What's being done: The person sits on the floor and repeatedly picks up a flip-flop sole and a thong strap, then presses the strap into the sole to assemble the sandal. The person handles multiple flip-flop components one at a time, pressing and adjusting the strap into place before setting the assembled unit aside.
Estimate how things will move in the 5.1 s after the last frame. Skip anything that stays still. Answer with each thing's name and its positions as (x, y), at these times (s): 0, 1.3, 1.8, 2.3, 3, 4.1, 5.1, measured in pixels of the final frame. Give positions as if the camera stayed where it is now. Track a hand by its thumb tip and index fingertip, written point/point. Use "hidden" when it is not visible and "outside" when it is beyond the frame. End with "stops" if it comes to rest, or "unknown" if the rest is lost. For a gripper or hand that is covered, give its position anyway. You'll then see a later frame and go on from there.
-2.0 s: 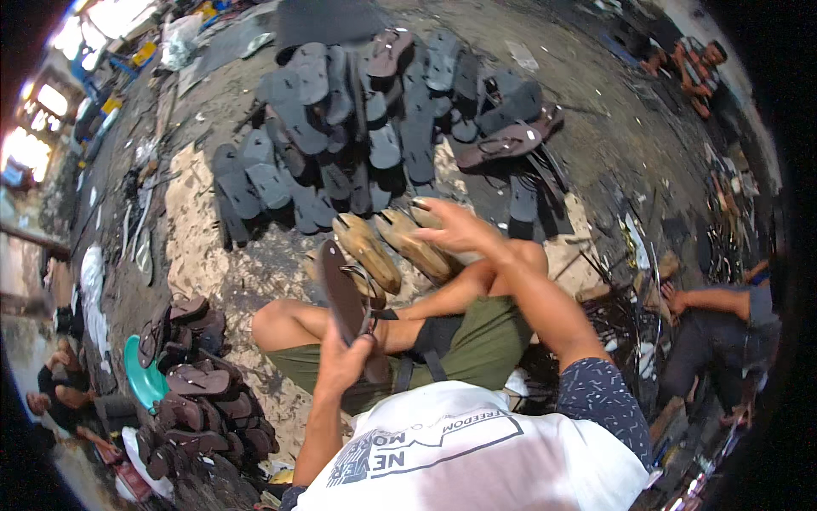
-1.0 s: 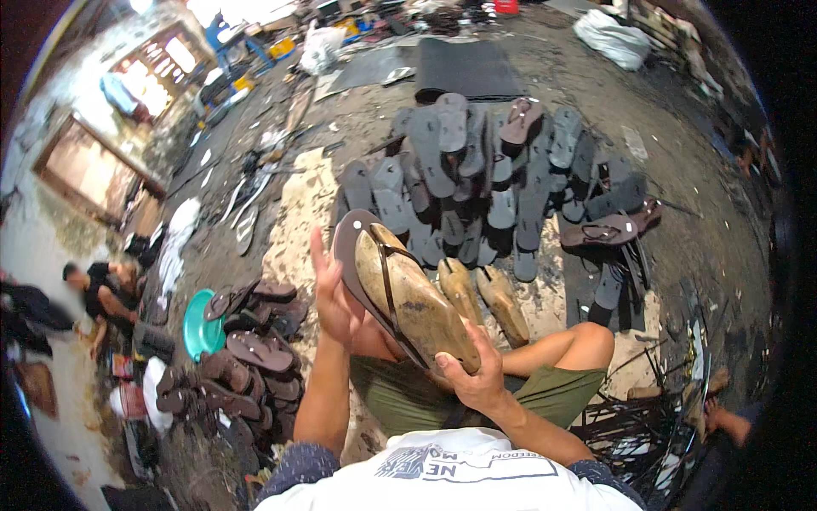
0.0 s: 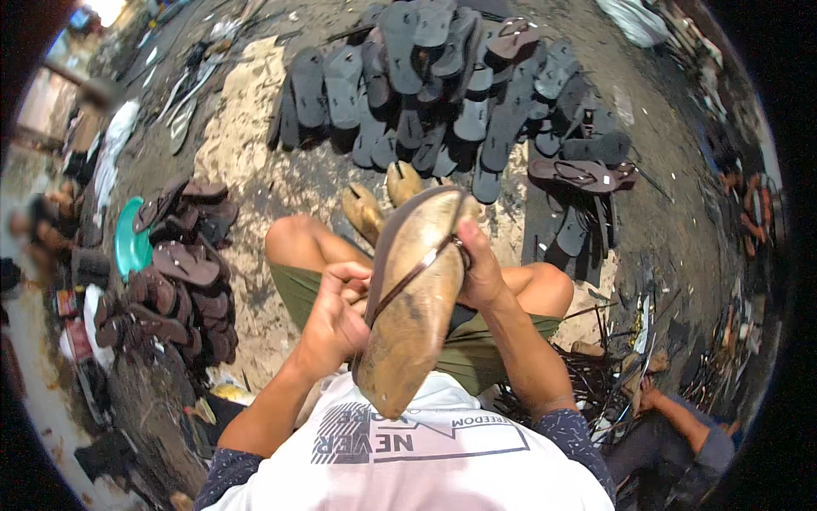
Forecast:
brown flip-flop with thong strap: (406, 275) (385, 207) (394, 180) (334, 157) hidden hidden (186, 265)
brown flip-flop with thong strap: (574, 174) (574, 174) (574, 174) (574, 174) (575, 183) (404, 266) (293, 202)
wooden shoe last: (411, 304) (353, 228) (371, 205) (384, 189) (505, 213) stops
left hand: (379, 330)/(374, 273) (309, 235)/(358, 167) (400, 253)/(371, 196) (310, 174)/(334, 167) (175, 237)/(169, 231) (401, 256)/(411, 224) (298, 238)/(293, 218)
right hand: (460, 217)/(413, 220) (437, 271)/(355, 260) (414, 241)/(418, 208) (390, 234)/(395, 211) (607, 189)/(617, 193) (421, 238)/(428, 214) (442, 198)/(446, 194)

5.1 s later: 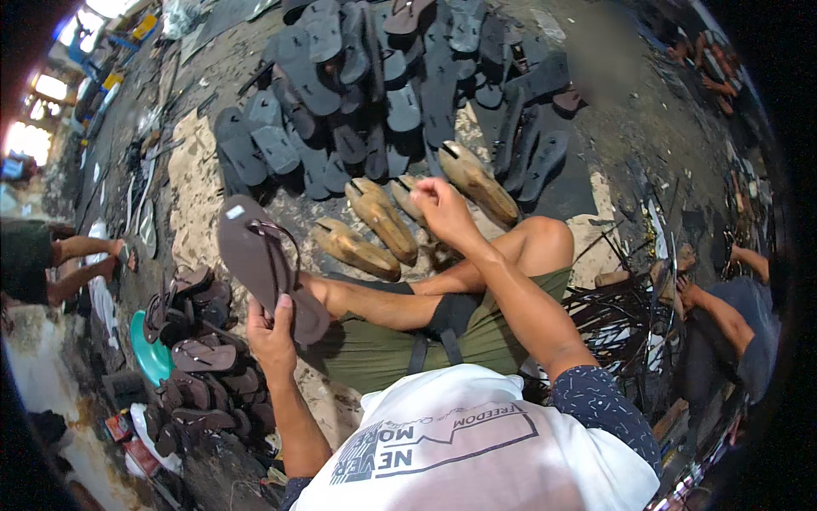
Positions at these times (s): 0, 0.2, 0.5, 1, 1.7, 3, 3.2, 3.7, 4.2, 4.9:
brown flip-flop with thong strap: (268, 266) (265, 264) (257, 253) (255, 233) (291, 242) (353, 330) (348, 334) (282, 358) (309, 259) (267, 255)
wooden shoe last: (355, 249) (355, 249) (352, 245) (333, 258) (312, 239) (411, 330) (404, 334) (377, 314) (332, 297) hidden
left hand: (285, 298)/(275, 281) (275, 292)/(267, 279) (266, 282)/(269, 260) (296, 277)/(282, 251) (346, 253)/(280, 234) (352, 354)/(390, 340) (354, 376)/(382, 362) (408, 362)/(305, 294) (310, 292)/(309, 243) (359, 314)/(272, 263)
right hand: (407, 198)/(411, 191) (387, 240)/(402, 209) (364, 260)/(366, 237) (361, 303)/(365, 249) (351, 307)/(349, 260) (412, 221)/(366, 247) (399, 227)/(357, 254) (337, 227)/(324, 235) (388, 303)/(361, 270) (350, 301)/(356, 234)

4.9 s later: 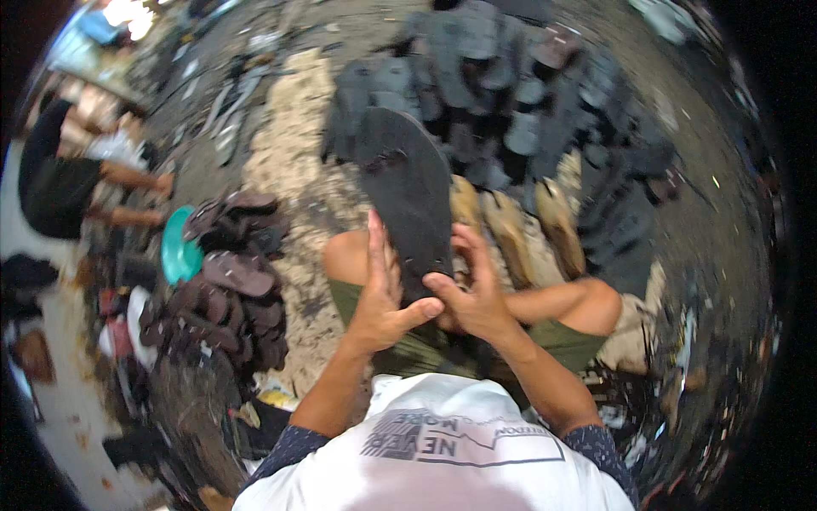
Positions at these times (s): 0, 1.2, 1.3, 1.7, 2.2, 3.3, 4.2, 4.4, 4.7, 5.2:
brown flip-flop with thong strap: (408, 204) hidden hidden (223, 228) stops
brown flip-flop with thong strap: hidden (637, 178) (646, 175) (506, 235) (451, 304) (382, 206) (396, 194) (411, 216) (441, 249) (444, 272)
wooden shoe last: (465, 208) (465, 208) (465, 208) (465, 208) (465, 208) (472, 231) (405, 203) (408, 230) (433, 263) (420, 279)
left hand: (439, 297)/(372, 214) (286, 190)/(292, 170) (337, 182)/(349, 170) (498, 184)/(499, 142) (454, 286)/(449, 271) (373, 226)/(371, 212) (350, 181)/(346, 149) (433, 233)/(379, 193) (426, 269)/(395, 224) (399, 301)/(379, 251)
right hand: (425, 282)/(457, 225) (650, 193)/(658, 196) (649, 187)/(654, 189) (525, 238)/(521, 226) (466, 279)/(465, 259) (491, 273)/(489, 251) (413, 281)/(445, 234) (428, 276)/(443, 230) (483, 224)/(454, 209) (461, 302)/(448, 310)

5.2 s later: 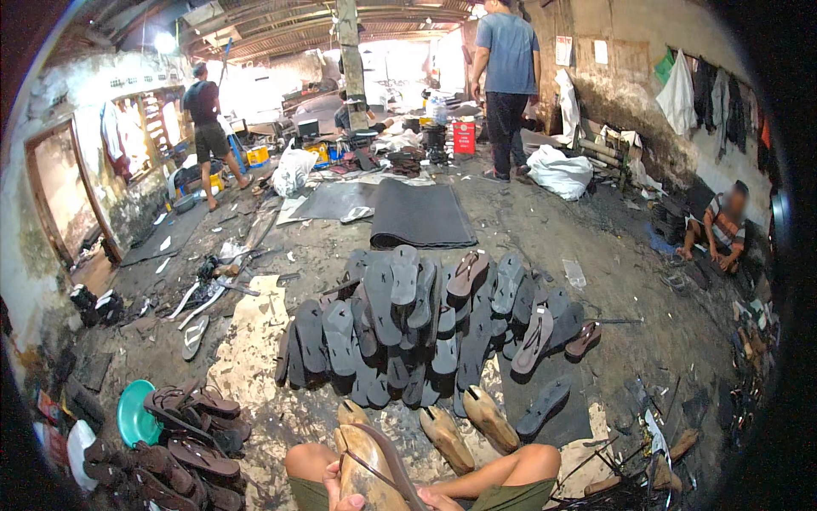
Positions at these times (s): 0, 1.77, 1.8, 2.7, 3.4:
brown flip-flop with thong strap: (389, 470) (395, 453) (394, 447) (392, 411) (300, 399)
wooden shoe last: (370, 475) (375, 464) (373, 460) hidden (371, 440)
left hand: (356, 489)/(335, 458) (367, 486)/(339, 429) (359, 481)/(337, 421) (401, 467)/(365, 425) (288, 410)/(314, 401)
right hand: (409, 491)/(400, 498) (420, 462)/(384, 466) (427, 476)/(384, 485) (404, 452)/(404, 434) (394, 466)/(397, 449)

